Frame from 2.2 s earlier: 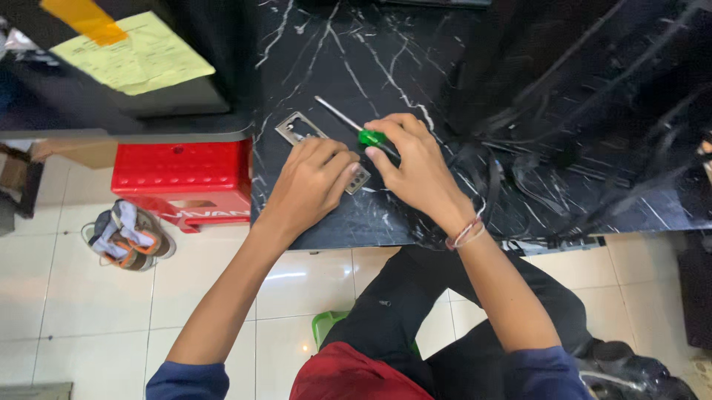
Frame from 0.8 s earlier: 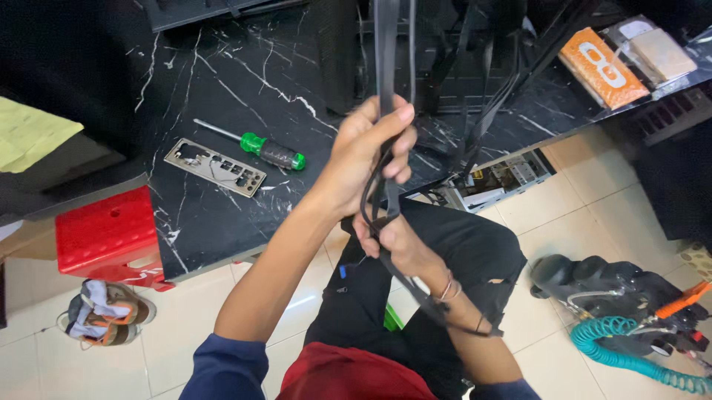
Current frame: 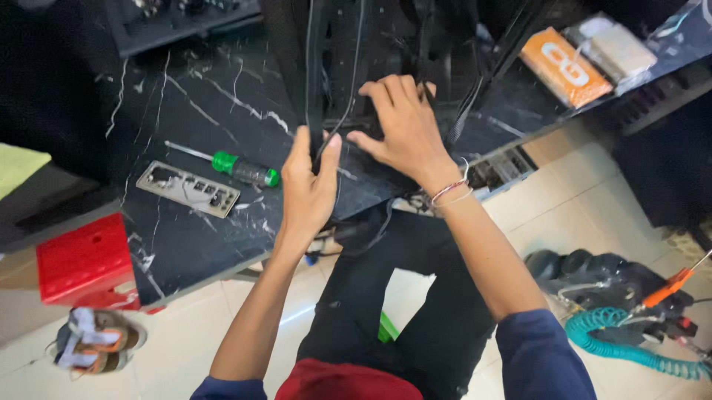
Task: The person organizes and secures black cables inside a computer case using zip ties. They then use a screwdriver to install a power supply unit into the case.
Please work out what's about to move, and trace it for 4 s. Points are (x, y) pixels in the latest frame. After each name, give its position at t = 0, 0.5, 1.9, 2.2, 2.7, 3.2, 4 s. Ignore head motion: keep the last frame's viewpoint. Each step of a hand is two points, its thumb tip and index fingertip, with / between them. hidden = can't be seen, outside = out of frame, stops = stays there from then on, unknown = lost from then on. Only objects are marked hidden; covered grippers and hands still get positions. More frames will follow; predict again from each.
black computer case: (395, 61) (395, 61) (395, 61) (395, 61) (395, 61) (395, 61) (430, 11)
pair of flat black cables: (320, 111) (332, 90) (318, 2) stops
thick bundle of black power cables: (467, 78) (467, 78) outside outside outside outside outside
left hand: (334, 138)/(328, 140) (367, 131)/(324, 101) (435, 70)/outside (366, 68)/(370, 4) (350, 51)/(372, 10) (428, 68)/outside (431, 66)/outside
right hand: (357, 135)/(363, 93) (381, 136)/(374, 110) (408, 81)/(432, 55) (400, 62)/(414, 43) (410, 93)/(411, 78) (485, 45)/(536, 21) (490, 80)/(500, 80)

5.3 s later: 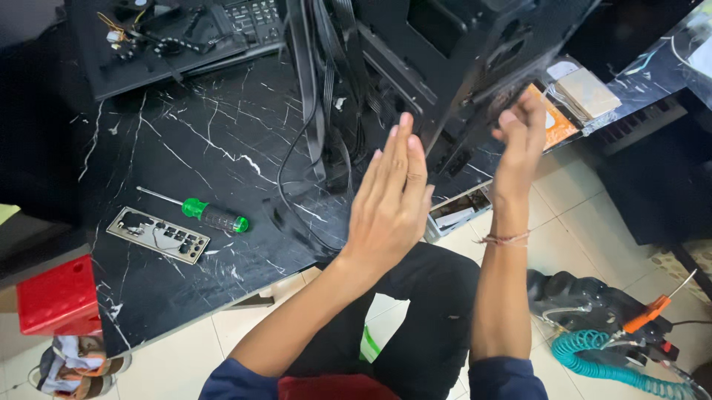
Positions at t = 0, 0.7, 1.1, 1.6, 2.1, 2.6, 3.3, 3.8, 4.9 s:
black computer case: (445, 72) (456, 88) (356, 80) (345, 63) (366, 79) (360, 82) (348, 71) stops
thin black wires with white tags: hidden hidden hidden hidden (411, 108) (411, 108) (405, 107) (392, 117) (384, 141)
left hand: (428, 182)/(417, 137) (437, 214)/(391, 169) (400, 204)/(320, 142) (367, 195)/(293, 146) (289, 187)/(270, 121) (344, 193)/(342, 158) (405, 125)/(410, 96) (388, 115)/(391, 117) (389, 157)/(395, 146)
right hand: (505, 116)/(514, 95) (497, 165)/(488, 154) (418, 193)/(414, 180) (401, 187)/(384, 187) (441, 152)/(486, 138) (395, 167)/(396, 170) (390, 169)/(385, 170) (394, 148)/(400, 130) (400, 152)/(399, 143)

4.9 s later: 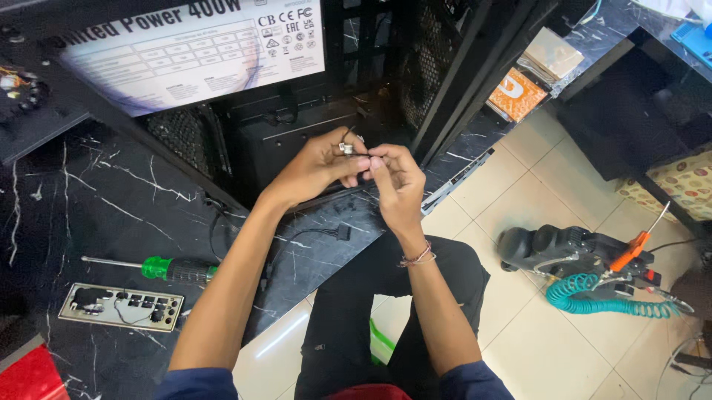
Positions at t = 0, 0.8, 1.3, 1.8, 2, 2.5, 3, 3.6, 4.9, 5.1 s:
left hand: (365, 166)/(369, 152) (363, 157)/(367, 154) (360, 158)/(363, 155) (363, 162)/(364, 149) (361, 158)/(363, 154) (356, 153)/(358, 147) (356, 133)/(350, 161) (357, 131)/(351, 160) (352, 132)/(354, 153) (360, 138)/(359, 159)
right hand: (376, 159)/(373, 149) (372, 155)/(366, 149) (370, 157)/(363, 151) (362, 164)/(362, 152) (365, 164)/(364, 155) (362, 162)/(372, 158) (345, 168)/(348, 182) (354, 165)/(350, 180) stops

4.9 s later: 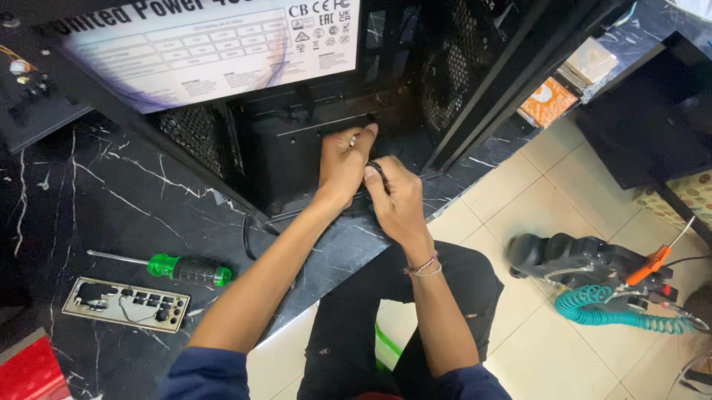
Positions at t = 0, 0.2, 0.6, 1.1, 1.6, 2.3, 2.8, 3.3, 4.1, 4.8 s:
black computer case: (323, 89) (323, 89) (323, 89) (323, 89) (323, 89) (353, 96) (432, 121) (460, 128) (351, 140) (291, 142)
thin black wires with white tags: (365, 157) (371, 158) (368, 156) (373, 143) (389, 144) (389, 144) (389, 144) hidden hidden hidden
left hand: (370, 132)/(371, 154) (379, 139)/(377, 161) (371, 132)/(373, 155) (372, 117)/(375, 149) (368, 148)/(339, 124) (458, 140)/(447, 142) (441, 212)/(426, 221) (383, 213)/(382, 187) (378, 274)/(338, 246) (345, 237)/(257, 218)
right hand: (373, 166)/(369, 184) (373, 165)/(371, 187) (375, 164)/(369, 184) (378, 158)/(372, 173) (387, 167)/(389, 145) (484, 190)/(458, 197) (529, 194)/(514, 176) (505, 199)/(514, 161) (423, 256)/(429, 211) (369, 249)/(372, 234)

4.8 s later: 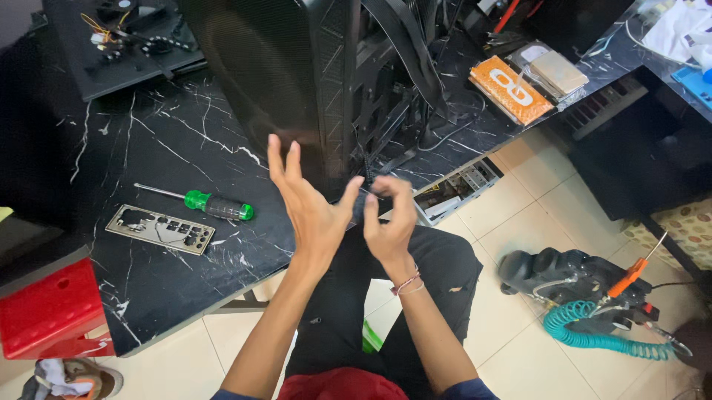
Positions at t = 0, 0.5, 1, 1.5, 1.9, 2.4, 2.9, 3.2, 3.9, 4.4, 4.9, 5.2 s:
black computer case: (328, 78) (342, 72) (323, 72) stops
thin black wires with white tags: hidden hidden (308, 160) (310, 150) (311, 157) (320, 192) (314, 166) (309, 158) (303, 167) (298, 169) (298, 188) (295, 188)
left hand: (355, 178)/(293, 140) (314, 165)/(256, 102) (298, 159)/(296, 152) (299, 174)/(302, 148) (301, 177)/(307, 186) (295, 177)/(316, 180) (314, 178)/(316, 178) (308, 167)/(311, 178) (305, 174)/(309, 197) (264, 146)/(295, 164) (292, 159)/(305, 194) (282, 142)/(299, 187)
right hand: (373, 194)/(377, 180) (336, 182)/(346, 166) (308, 157)/(314, 141) (307, 153)/(301, 144) (303, 168)/(303, 135) (315, 190)/(308, 191) (312, 161)/(316, 148) (309, 133)/(303, 147) (305, 92)/(274, 122) (304, 137)/(292, 124) (283, 102)/(282, 82) (289, 117)/(303, 99)

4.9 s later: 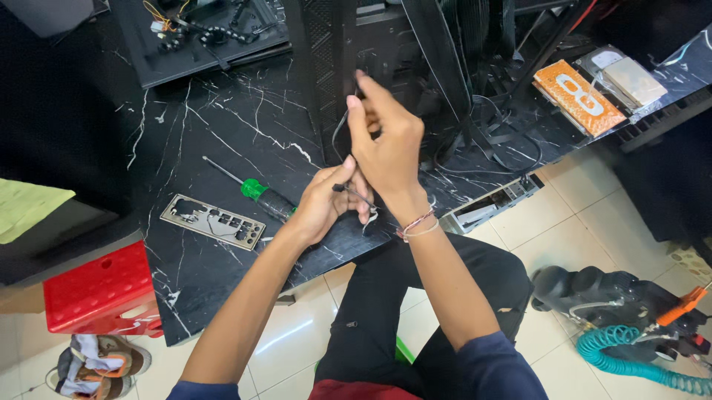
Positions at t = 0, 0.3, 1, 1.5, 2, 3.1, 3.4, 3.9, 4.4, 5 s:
thin black wires with white tags: (353, 189) (350, 189) (367, 141) (363, 121) (360, 112) (385, 166) (380, 194) (380, 161) (369, 135) (370, 134)
left hand: (353, 159)/(362, 196) (344, 141)/(357, 188) (350, 126)/(374, 154) (356, 149)/(353, 147) (362, 156)/(362, 138) (370, 191)/(375, 177) (379, 175)/(379, 171) (368, 165)/(356, 141) (375, 165)/(366, 152) (372, 156)/(369, 155)
right hand: (354, 100)/(354, 78) (359, 116)/(375, 96) (383, 148)/(389, 125) (367, 89)/(374, 94) (374, 89)/(365, 77) (388, 163)/(390, 162) (378, 202)/(391, 219) (368, 176)/(389, 191) (364, 146)/(386, 165) (364, 135)/(371, 126)

